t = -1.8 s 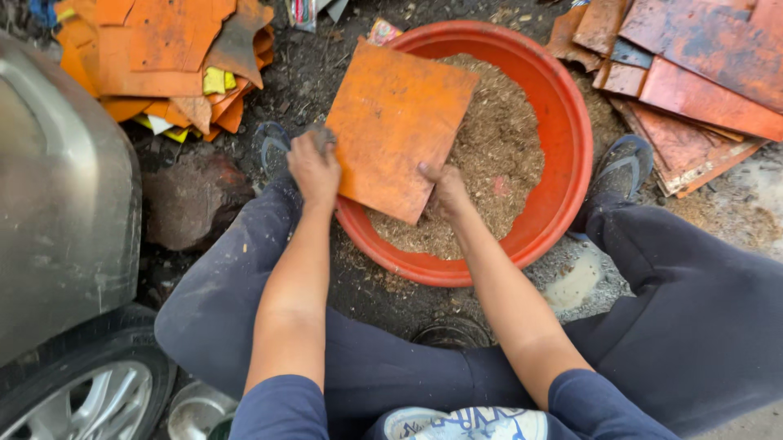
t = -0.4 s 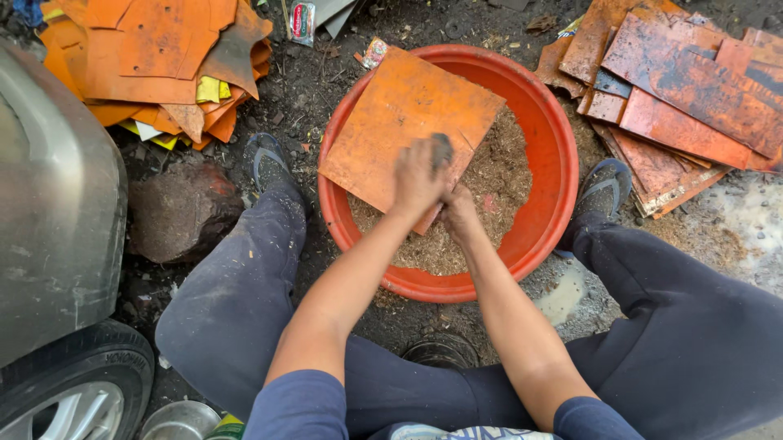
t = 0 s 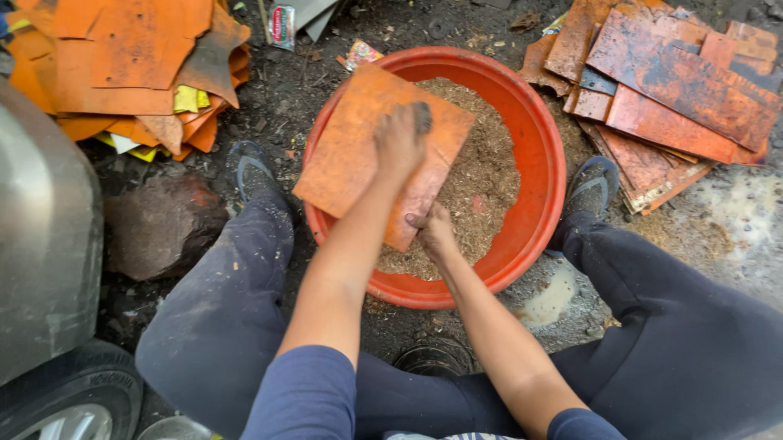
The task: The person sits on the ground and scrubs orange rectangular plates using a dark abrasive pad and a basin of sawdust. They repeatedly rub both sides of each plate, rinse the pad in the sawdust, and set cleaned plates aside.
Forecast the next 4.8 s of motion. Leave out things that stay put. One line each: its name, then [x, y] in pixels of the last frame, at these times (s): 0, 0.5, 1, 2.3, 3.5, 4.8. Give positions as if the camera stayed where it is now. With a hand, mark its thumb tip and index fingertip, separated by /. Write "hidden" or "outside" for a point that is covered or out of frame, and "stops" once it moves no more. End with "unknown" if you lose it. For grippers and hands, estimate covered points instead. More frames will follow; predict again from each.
square orange plate: [382, 154] [376, 170] [372, 178] [358, 185] [377, 153] [399, 137]
dark gray scrubbing pad: [420, 117] [315, 119] [376, 114] [364, 225] [421, 239] [276, 149]
left hand: [421, 138]/[411, 112] [321, 129]/[303, 113] [382, 130]/[366, 109] [371, 244]/[353, 224] [410, 255]/[414, 229] [288, 159]/[269, 154]
right hand: [410, 213]/[409, 197] [427, 202]/[421, 193] [426, 213]/[427, 204] [427, 215]/[427, 214] [437, 209]/[435, 201] [456, 198]/[454, 191]

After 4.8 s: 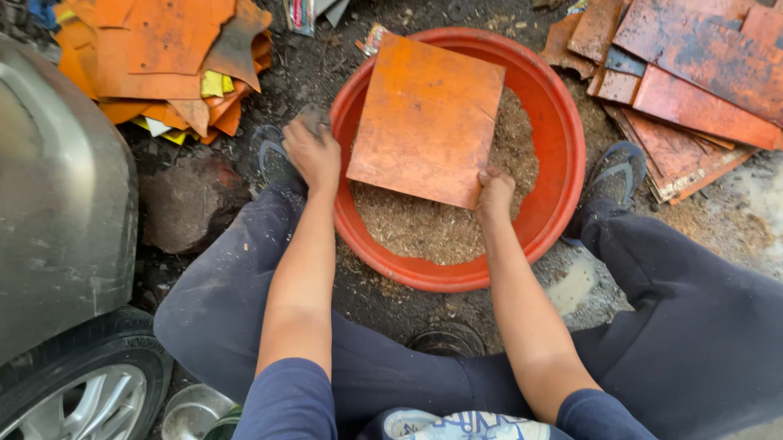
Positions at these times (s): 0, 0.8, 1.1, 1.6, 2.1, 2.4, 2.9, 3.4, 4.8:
square orange plate: [428, 121] [431, 128] [432, 30] [353, 100] [213, 37] [210, 60] stops
dark gray scrubbing pad: [312, 121] [372, 96] [366, 132] [416, 166] [418, 153] [419, 145] [360, 80] hidden [186, 193]
left hand: [322, 131]/[306, 125] [378, 99]/[363, 89] [369, 133]/[360, 129] [419, 168]/[410, 167] [409, 133]/[406, 134] [412, 143]/[411, 145] [364, 103]/[355, 87] [217, 188]/[200, 177] [462, 213]/[475, 191]
right hand: [481, 174]/[479, 168] [465, 166]/[464, 163] [492, 124]/[490, 108] [404, 129]/[377, 110] [242, 70]/[211, 55] [304, 142]/[289, 115] [515, 157]/[508, 152] [500, 153]/[493, 152] [682, 99]/[670, 94]

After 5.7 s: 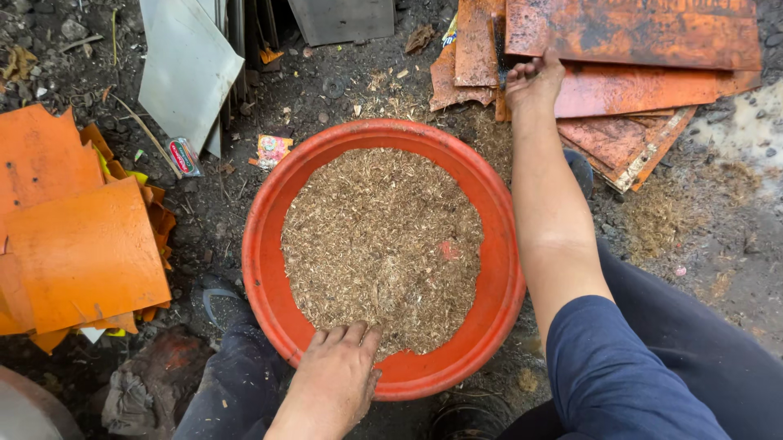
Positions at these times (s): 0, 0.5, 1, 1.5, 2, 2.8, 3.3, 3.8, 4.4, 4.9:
long stained orange plate: [633, 31] [618, 63] [303, 340] [224, 395] [184, 385] outside [189, 427] [163, 439] outside [215, 417]
left hand: [370, 380]/[375, 330] [358, 395]/[356, 353] [129, 384]/[166, 355] [169, 376]/[156, 368] [114, 358]/[104, 358] [113, 409]/[113, 408] [104, 406]/[113, 371] [116, 403]/[126, 368] [118, 406]/[122, 371] [125, 390]/[130, 356]
right hand: [550, 57]/[540, 64] [533, 103]/[547, 87] [272, 381]/[287, 323] [276, 371]/[269, 361] [360, 355]/[365, 308] [327, 305]/[337, 266] [218, 321]/[211, 280] [204, 336]/[201, 278] [221, 312]/[214, 262] [199, 384]/[184, 332]

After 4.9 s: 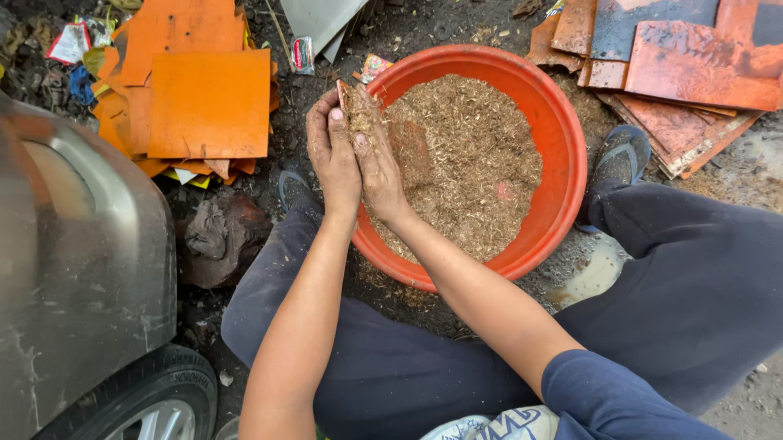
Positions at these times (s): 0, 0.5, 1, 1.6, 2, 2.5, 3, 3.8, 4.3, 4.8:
long stained orange plate: [389, 144] [356, 144] [363, 137] [363, 150] [367, 148] [370, 149] [372, 139] [364, 149] stops
left hand: [333, 110]/[337, 94] [293, 114]/[294, 104] [309, 106]/[309, 97] [338, 106]/[339, 100] [352, 112]/[352, 104] [347, 105]/[349, 99] [346, 95]/[352, 93] [327, 120]/[315, 107] [331, 130]/[325, 115] [328, 128]/[323, 113]
right hand: [364, 143]/[357, 110] [421, 208]/[441, 180] [417, 168]/[405, 172] [364, 82]/[357, 69] [373, 75]/[362, 53] [393, 124]/[391, 97] [371, 145]/[370, 100] [454, 197]/[460, 194] [394, 143]/[400, 129] [385, 160]/[389, 138]

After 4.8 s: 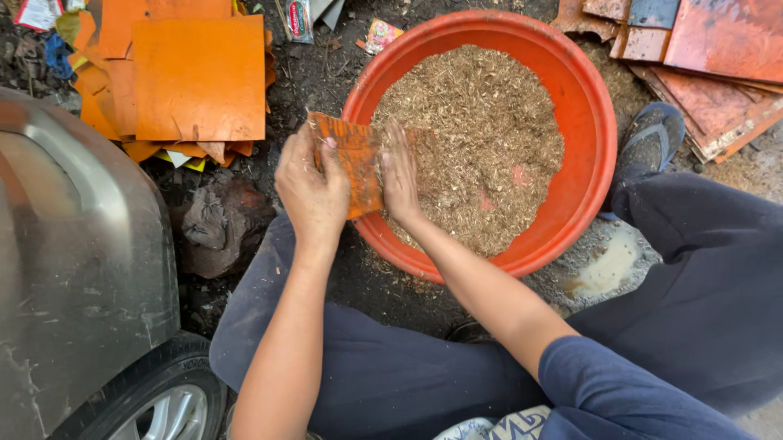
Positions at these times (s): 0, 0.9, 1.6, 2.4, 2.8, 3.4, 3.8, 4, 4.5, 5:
long stained orange plate: [366, 165] [364, 168] [359, 161] [367, 163] [367, 153] [362, 149] [356, 154] [355, 154] [364, 147] [369, 144]
left hand: [321, 140]/[314, 122] [325, 142]/[321, 129] [321, 139]/[316, 131] [325, 108]/[301, 87] [317, 106]/[323, 88] [318, 105]/[325, 86] [302, 107]/[311, 92] [295, 106]/[304, 86] [303, 98]/[316, 84] [311, 89]/[318, 73]
right hand: [387, 158]/[390, 130] [402, 129]/[411, 115] [362, 156]/[370, 124] [444, 189]/[447, 176] [382, 147]/[390, 120] [395, 160]/[395, 137] [372, 171]/[373, 142] [376, 165]/[379, 135] [396, 175]/[397, 149] [427, 156]/[431, 148]

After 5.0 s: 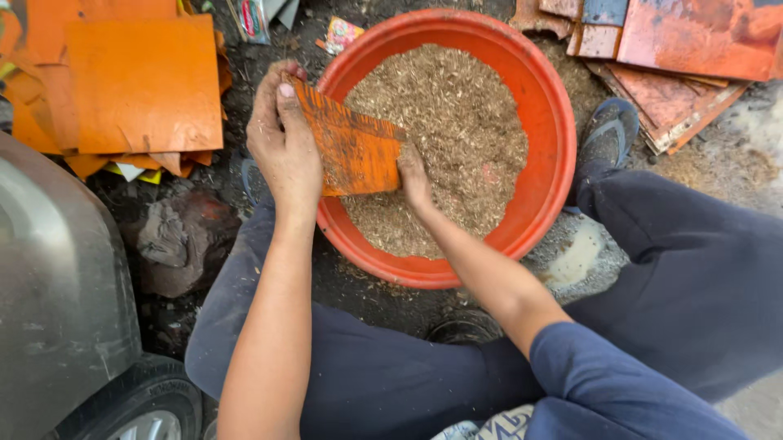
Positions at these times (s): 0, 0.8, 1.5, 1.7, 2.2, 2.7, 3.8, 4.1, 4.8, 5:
long stained orange plate: [349, 144] [346, 151] [345, 146] [335, 148] [343, 160] [343, 150] [353, 170] stops
left hand: [284, 88]/[290, 71] [285, 91]/[287, 70] [313, 97]/[321, 75] [298, 101]/[308, 82] [305, 108]/[315, 93] [303, 106]/[313, 93] [289, 108]/[299, 95] [290, 112]/[295, 111] [313, 116]/[322, 131] [316, 113]/[324, 132]
right hand: [406, 153]/[408, 144] [428, 237]/[434, 201] [357, 130]/[365, 102] [337, 128]/[339, 94] [340, 143]/[336, 103] [340, 125]/[337, 91] [437, 237]/[455, 208] [434, 204]/[442, 194] [336, 102]/[345, 101] [346, 122]/[349, 127]

